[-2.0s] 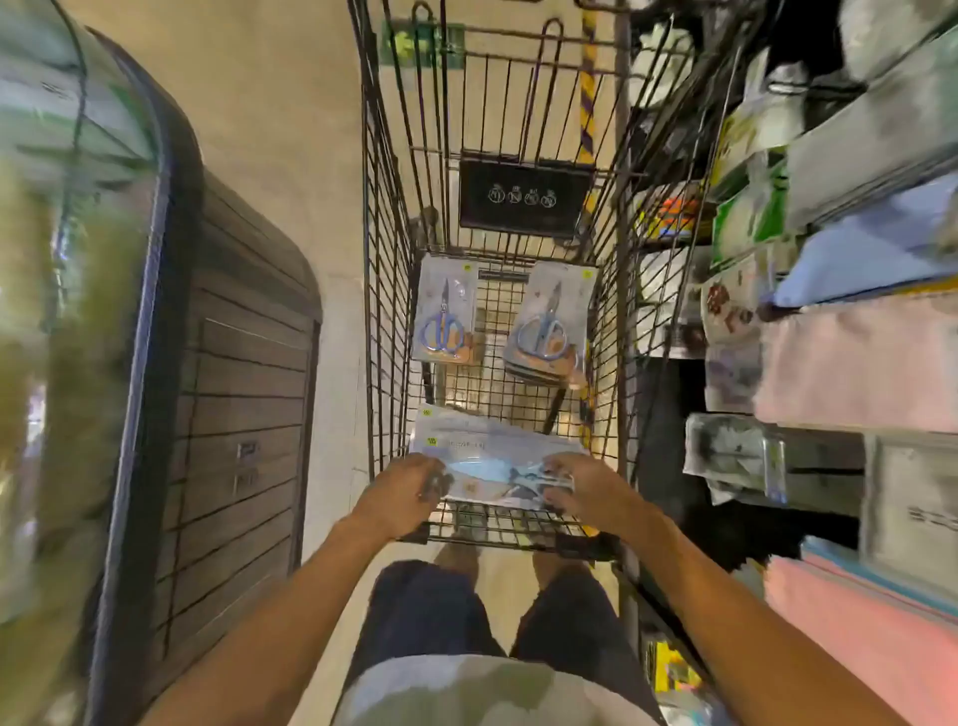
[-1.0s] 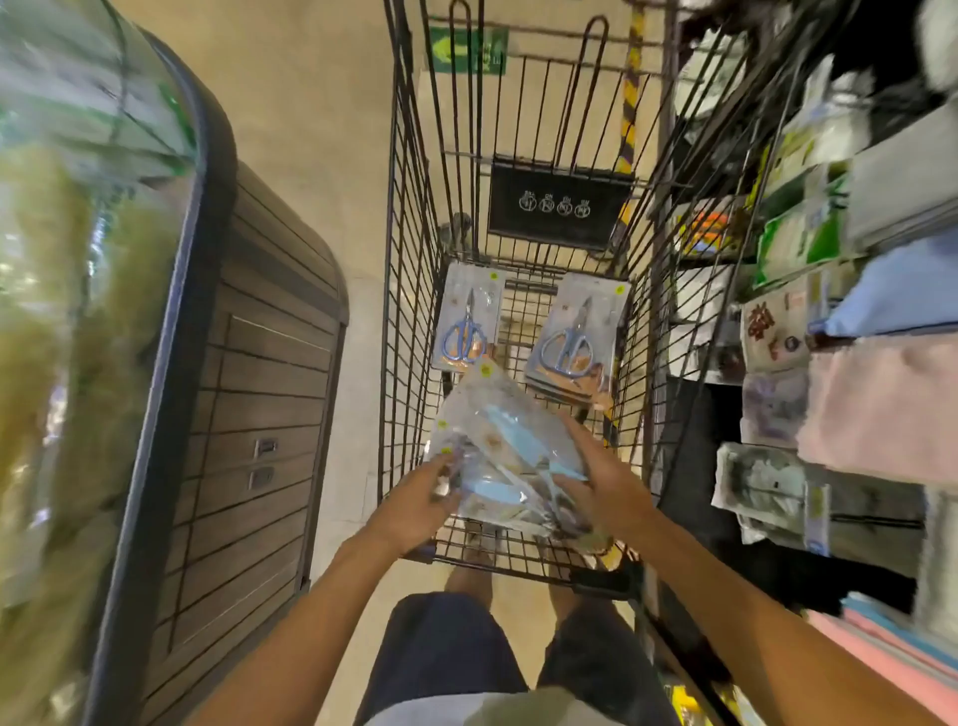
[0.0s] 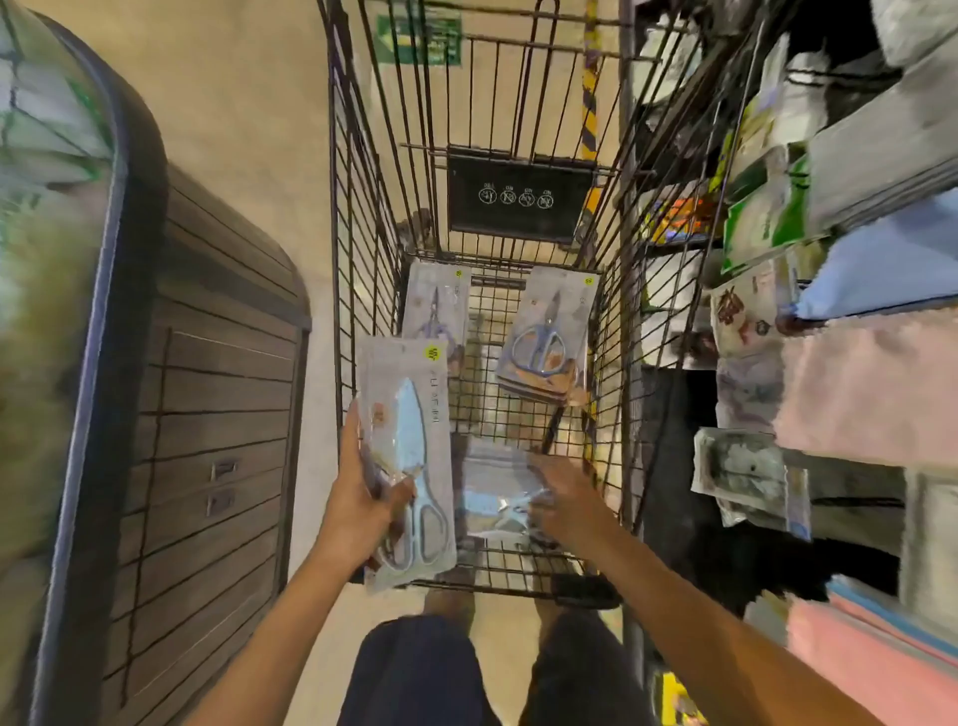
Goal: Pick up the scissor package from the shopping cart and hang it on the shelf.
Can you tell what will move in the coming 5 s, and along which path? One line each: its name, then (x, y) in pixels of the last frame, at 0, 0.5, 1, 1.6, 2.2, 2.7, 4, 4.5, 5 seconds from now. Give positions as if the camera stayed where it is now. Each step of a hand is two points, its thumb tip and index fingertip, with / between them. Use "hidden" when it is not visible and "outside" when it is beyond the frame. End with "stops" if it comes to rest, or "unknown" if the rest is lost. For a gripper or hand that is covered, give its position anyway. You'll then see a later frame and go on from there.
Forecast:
light blue scissors package: (407, 461) (425, 462) (413, 410) (457, 485) hidden hidden hidden hidden hidden
light blue scissors package: (501, 494) (508, 503) (554, 458) outside hidden hidden hidden hidden hidden
left hand: (411, 483)/(365, 399) (428, 484)/(387, 408) (409, 434)/(359, 336) (453, 535)/(348, 283) unknown
right hand: (529, 515)/(525, 461) (504, 522)/(499, 475) (547, 475)/(587, 387) (761, 724)/outside unknown

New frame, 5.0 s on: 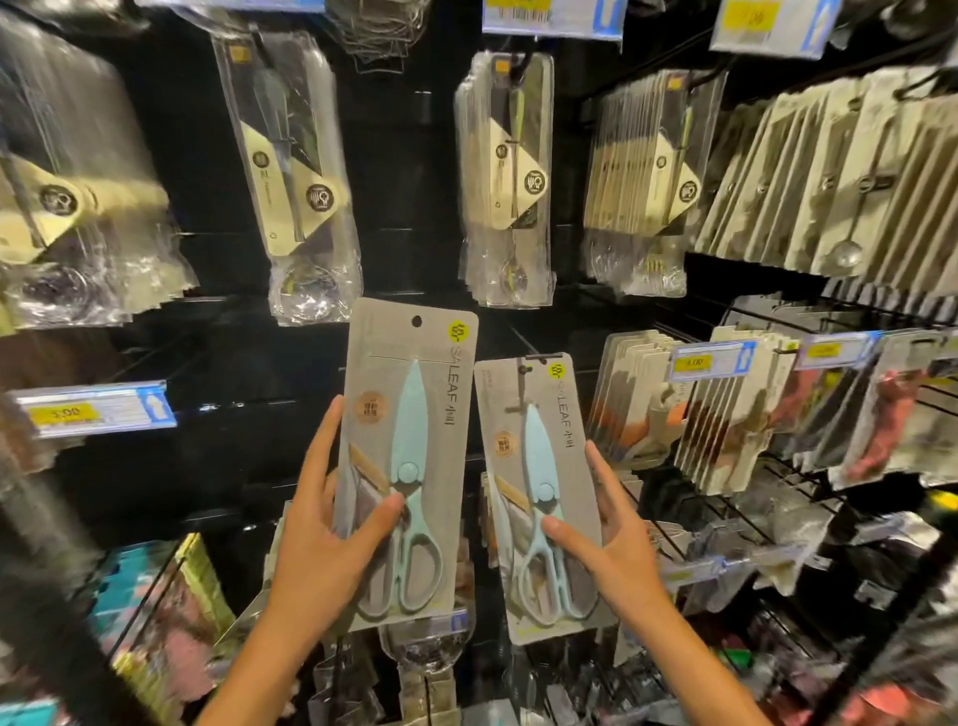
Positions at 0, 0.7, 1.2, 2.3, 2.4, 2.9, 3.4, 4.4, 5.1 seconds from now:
light blue scissors package: (406, 461) (401, 423) (401, 435) (542, 485) (544, 484) (534, 459) (517, 397) (498, 414) hidden
light blue scissors package: (542, 494) (510, 402) (515, 360) (515, 360) (515, 360) (515, 360) hidden hidden hidden
left hand: (404, 500)/(339, 403) (394, 468)/(323, 373) (393, 477)/(323, 380) (538, 529)/(479, 428) (539, 526)/(479, 429) (520, 505)/(469, 422) (521, 433)/(468, 375) outside/(308, 700) unknown
right hand: (548, 525)/(588, 446) (491, 435)/(536, 384) (496, 456)/(529, 403) (577, 489)/(590, 418) (578, 488)/(589, 418) (551, 474)/(568, 407) (498, 434)/(536, 362) (396, 701)/(375, 639) outside

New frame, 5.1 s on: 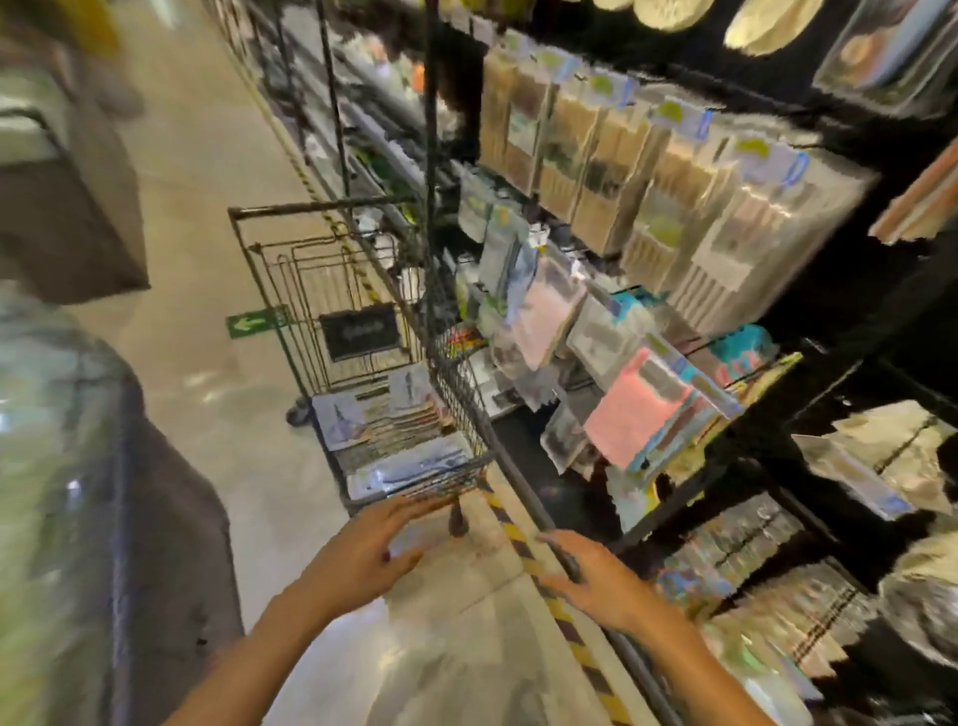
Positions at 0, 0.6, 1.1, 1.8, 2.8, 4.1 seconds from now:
dark blue scissors package: (410, 467) (410, 467) (410, 467) (410, 467) (402, 421) (362, 441)
dark blue scissors package: hidden hidden hidden hidden (386, 440) (423, 473)
left hand: (428, 549)/(433, 504) (383, 496)/(369, 473) (374, 462)/(366, 445) (382, 475)/(379, 469) (379, 447)/(372, 438) (371, 442)/(332, 422)
right hand: (537, 576)/(529, 538) (484, 459)/(470, 439) (456, 428)/(443, 417) (428, 442)/(425, 443) (426, 403)/(417, 406) (435, 479)/(416, 452)

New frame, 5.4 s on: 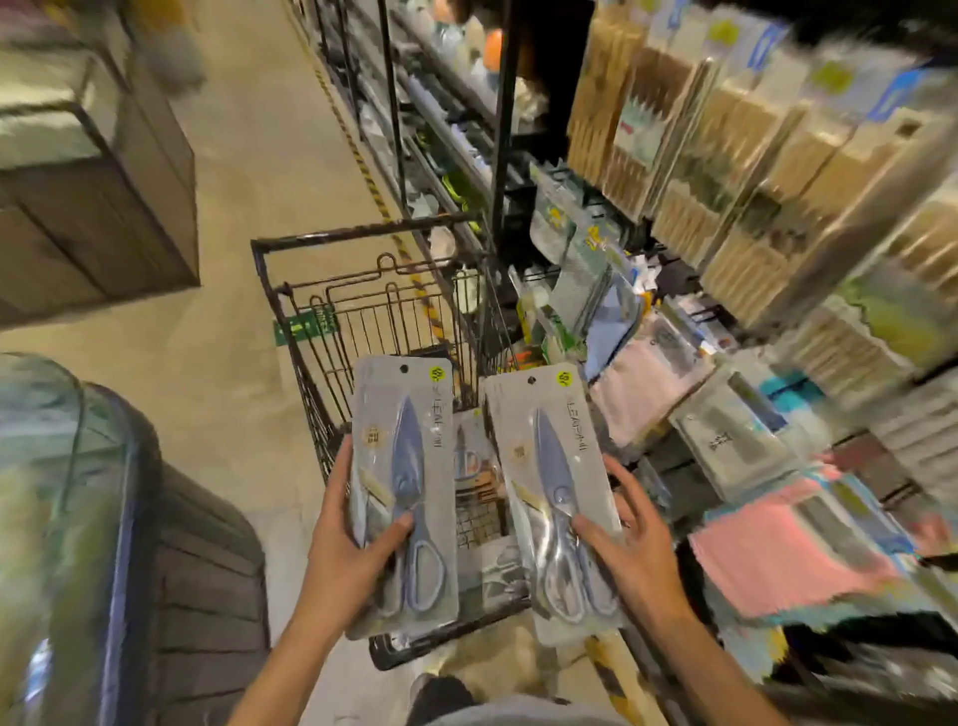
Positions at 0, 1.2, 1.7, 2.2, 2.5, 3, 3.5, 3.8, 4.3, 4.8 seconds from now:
dark blue scissors package: (404, 494) outside hidden hidden hidden hidden hidden hidden hidden hidden
left hand: (411, 513)/(352, 435) outside unknown

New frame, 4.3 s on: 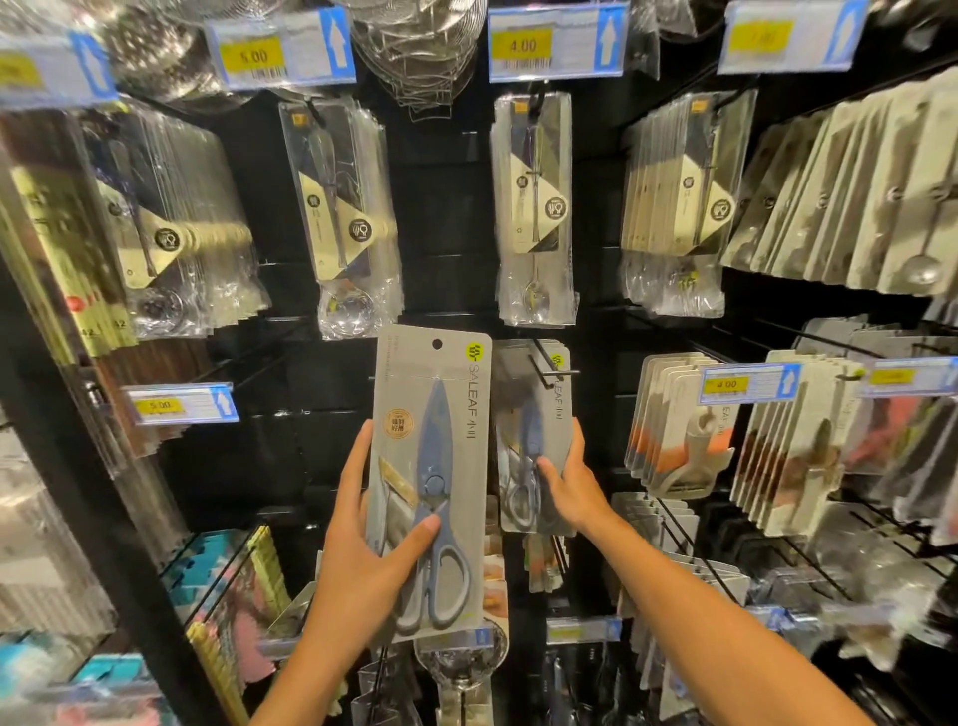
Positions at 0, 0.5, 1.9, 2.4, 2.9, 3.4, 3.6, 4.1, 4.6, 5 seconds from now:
dark blue scissors package: (430, 481) (449, 497) (553, 504) (538, 442) (536, 421) (536, 421) (536, 421) hidden hidden hidden
dark blue scissors package: (534, 439) (566, 404) (566, 404) hidden hidden hidden hidden hidden hidden hidden
left hand: (444, 521)/(378, 424) (463, 538)/(396, 444) (554, 538)/(500, 445) (540, 476)/(502, 402) (502, 504)/(489, 454) outside/(418, 689) outside outside unknown
right hand: (539, 458)/(576, 417) (528, 500)/(537, 456) (595, 518)/(605, 455) (552, 472)/(576, 407) (558, 504)/(557, 463) (491, 711)/(462, 664) outside outside outside outside

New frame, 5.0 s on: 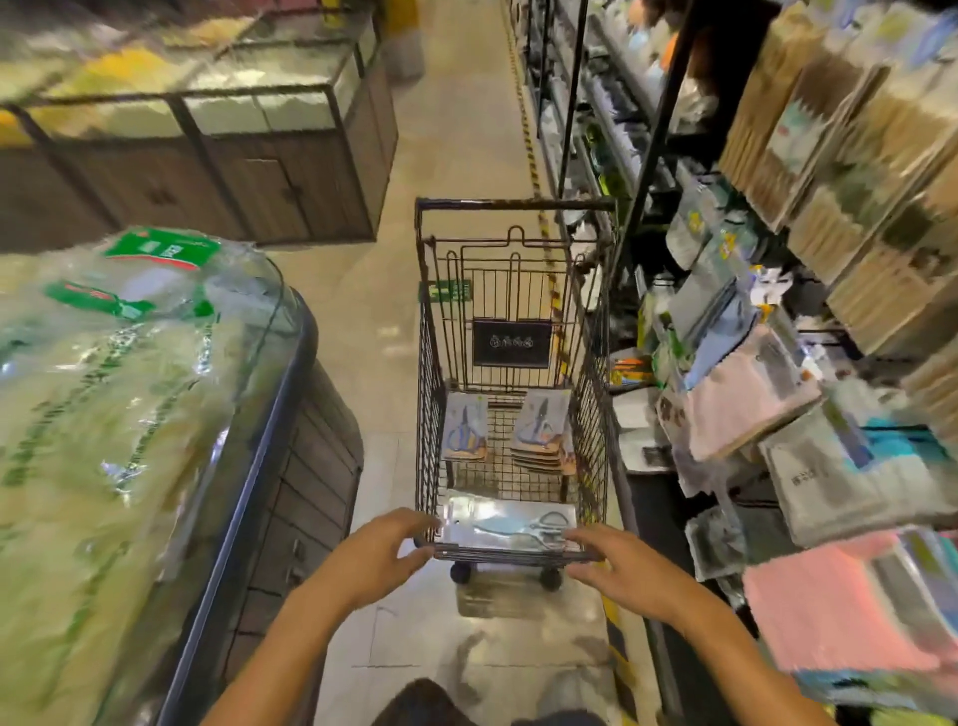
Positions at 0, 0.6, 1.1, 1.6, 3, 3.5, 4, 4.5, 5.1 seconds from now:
light blue scissors package: (509, 527) (509, 527) (509, 527) (502, 514) (470, 459) (468, 474) (461, 441) (427, 365) (460, 453)
dark blue scissors package: hidden hidden hidden hidden (515, 481) (514, 518) (518, 480) (537, 409) (660, 521)
left hand: (430, 548)/(440, 522) (452, 503)/(452, 484) (461, 501)/(463, 486) (484, 519)/(474, 508) (475, 463)/(451, 429) (470, 479)/(449, 445) (463, 446)/(445, 404) (427, 381)/(405, 325) (467, 475)/(428, 377)
right hand: (567, 565)/(562, 531) (540, 502)/(543, 486) (533, 497)/(533, 486) (515, 533)/(517, 492) (512, 487)/(512, 468) (518, 532)/(516, 501) (513, 484)/(517, 459) (541, 432)/(573, 392) (655, 556)/(722, 497)

